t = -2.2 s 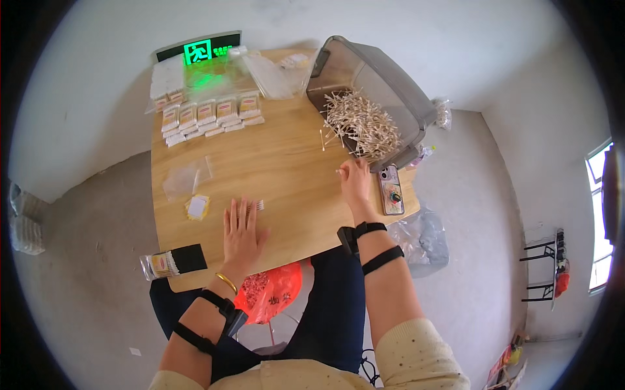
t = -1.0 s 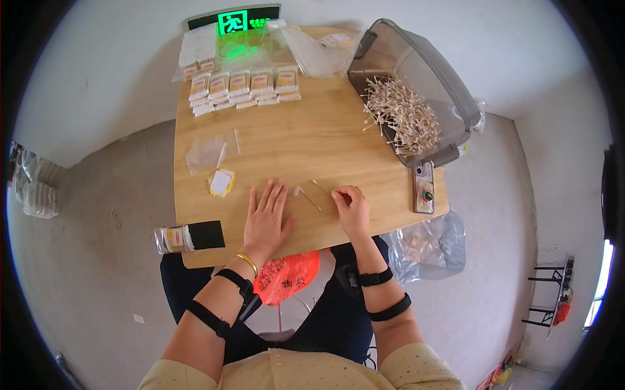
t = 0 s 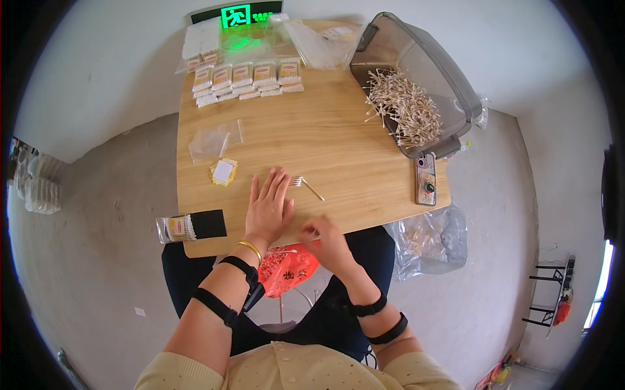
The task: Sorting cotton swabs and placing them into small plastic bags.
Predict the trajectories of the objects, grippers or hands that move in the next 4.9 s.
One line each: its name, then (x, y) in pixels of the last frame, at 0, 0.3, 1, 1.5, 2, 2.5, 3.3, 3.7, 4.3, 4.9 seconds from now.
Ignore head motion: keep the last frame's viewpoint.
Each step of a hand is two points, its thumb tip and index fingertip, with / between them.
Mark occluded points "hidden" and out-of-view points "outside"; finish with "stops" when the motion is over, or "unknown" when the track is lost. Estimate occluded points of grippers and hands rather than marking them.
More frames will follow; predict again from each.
left hand: (290, 201)/(286, 174) (289, 202)/(286, 175) (292, 204)/(286, 174) (289, 205)/(284, 175) (291, 205)/(286, 177) (295, 205)/(286, 173) (296, 197)/(286, 166) (296, 195)/(284, 164) (298, 193)/(287, 167) (286, 171)/(275, 147)
right hand: (299, 240)/(305, 232) (322, 191)/(328, 188) (370, 126)/(370, 120) (330, 146)/(330, 131) (333, 137)/(335, 136) (294, 172)/(292, 169) (314, 155)/(310, 153) (313, 155)/(309, 155) (312, 157)/(308, 156) (289, 161)/(286, 146)

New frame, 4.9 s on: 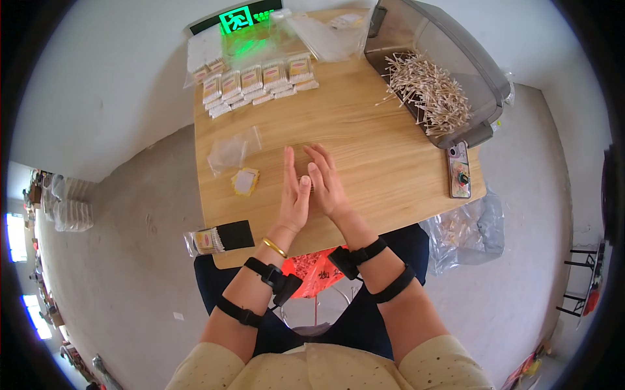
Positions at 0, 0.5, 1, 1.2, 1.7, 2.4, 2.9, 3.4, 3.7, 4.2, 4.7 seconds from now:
single cotton swab: hidden hidden hidden hidden hidden hidden hidden (387, 100) (386, 103) (320, 155) (313, 166)
left hand: (308, 176)/(295, 151) (282, 193)/(286, 171) (287, 190)/(288, 173) (289, 190)/(288, 173) (290, 190)/(289, 173) (291, 190)/(290, 174) (291, 191)/(289, 174) (294, 188)/(292, 172) stops
right hand: (312, 164)/(307, 148) (324, 200)/(319, 183) (313, 211)/(309, 190) (311, 207)/(307, 186) (313, 204)/(309, 186) (313, 201)/(309, 183) (311, 196)/(308, 177) (386, 118)/(387, 107) (390, 97)/(390, 96) (321, 144)/(322, 142) (321, 166)/(320, 161)

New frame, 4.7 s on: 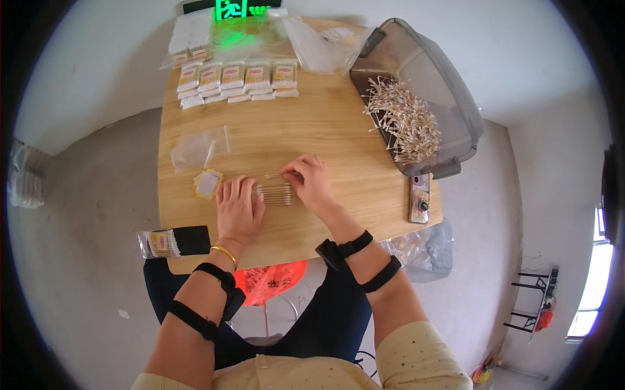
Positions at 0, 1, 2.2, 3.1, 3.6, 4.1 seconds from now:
single cotton swab: hidden hidden (344, 134) (329, 139) (278, 176) hidden
left hand: (261, 197)/(254, 181) (263, 199)/(263, 178) (271, 204)/(263, 179) stops
right hand: (287, 176)/(286, 171) (322, 226)/(321, 220) (371, 122)/(375, 119) (328, 141)/(330, 141) (290, 162)/(285, 160) (303, 167)/(297, 165)

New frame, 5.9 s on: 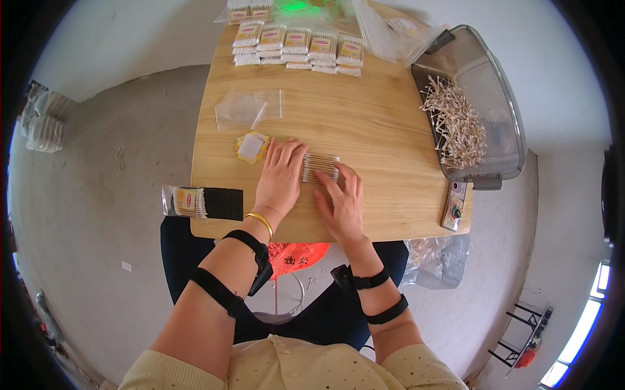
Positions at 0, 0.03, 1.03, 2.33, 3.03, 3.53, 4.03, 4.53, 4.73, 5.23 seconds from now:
row of cotton swabs: (320, 168) (320, 168) (320, 168) (311, 167) (312, 166) (250, 191) (226, 198) (215, 197) (218, 197) (204, 197)
left hand: (294, 168)/(306, 145) (294, 168)/(306, 145) (296, 168)/(305, 146) (318, 184)/(298, 144) (310, 185)/(299, 146) (168, 194)/(154, 178) (183, 170)/(189, 181) (177, 170)/(189, 174) (176, 169)/(186, 182) (180, 169)/(181, 183)
right hand: (318, 193)/(319, 171) (318, 193)/(319, 171) (317, 181)/(321, 161) (303, 184)/(325, 150) (299, 184)/(324, 147) (243, 208)/(262, 168) (230, 208)/(233, 176) (203, 215)/(213, 178) (215, 214)/(236, 174) (196, 221)/(214, 177)

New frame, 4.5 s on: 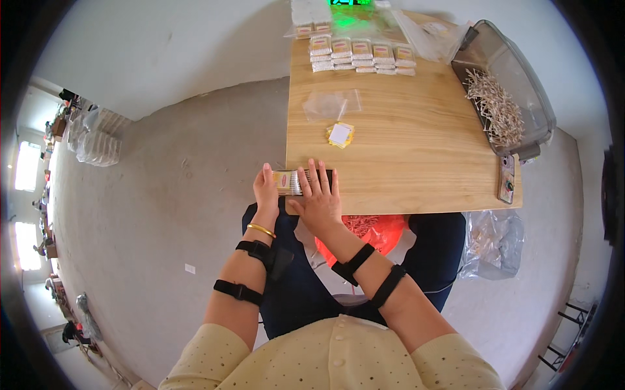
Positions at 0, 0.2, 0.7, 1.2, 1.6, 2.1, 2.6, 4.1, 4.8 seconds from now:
handful of cotton swabs: hidden hidden hidden hidden hidden (456, 129) (403, 140) (400, 156) (398, 164)
left hand: (264, 163)/(273, 169) (264, 161)/(273, 175) (268, 162)/(266, 177) (336, 165)/(330, 151) (380, 188)/(384, 162) (378, 189)/(382, 163) (380, 189)/(382, 162) (389, 178)/(399, 156) (388, 187)/(398, 166)
right hand: (292, 200)/(303, 166) (304, 199)/(324, 163) (284, 207)/(303, 166) (397, 170)/(406, 150) (488, 142)/(493, 133) (465, 131)/(464, 128) (420, 154)/(421, 141) (414, 146)/(414, 134) (417, 149)/(418, 146)

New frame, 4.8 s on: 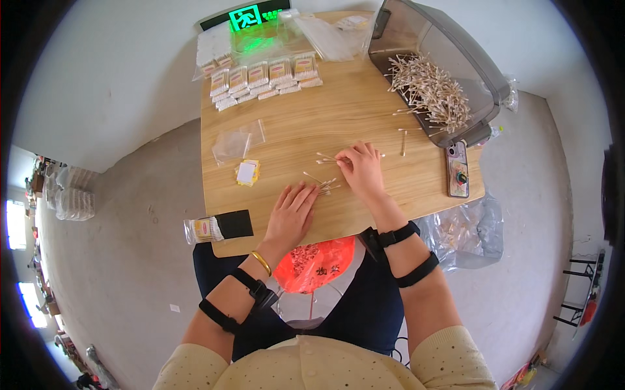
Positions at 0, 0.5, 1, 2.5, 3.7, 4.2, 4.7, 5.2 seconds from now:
left hand: (313, 211)/(317, 188) (322, 209)/(314, 173) (332, 195)/(313, 157) (327, 218)/(315, 177) (328, 200)/(316, 157) unknown

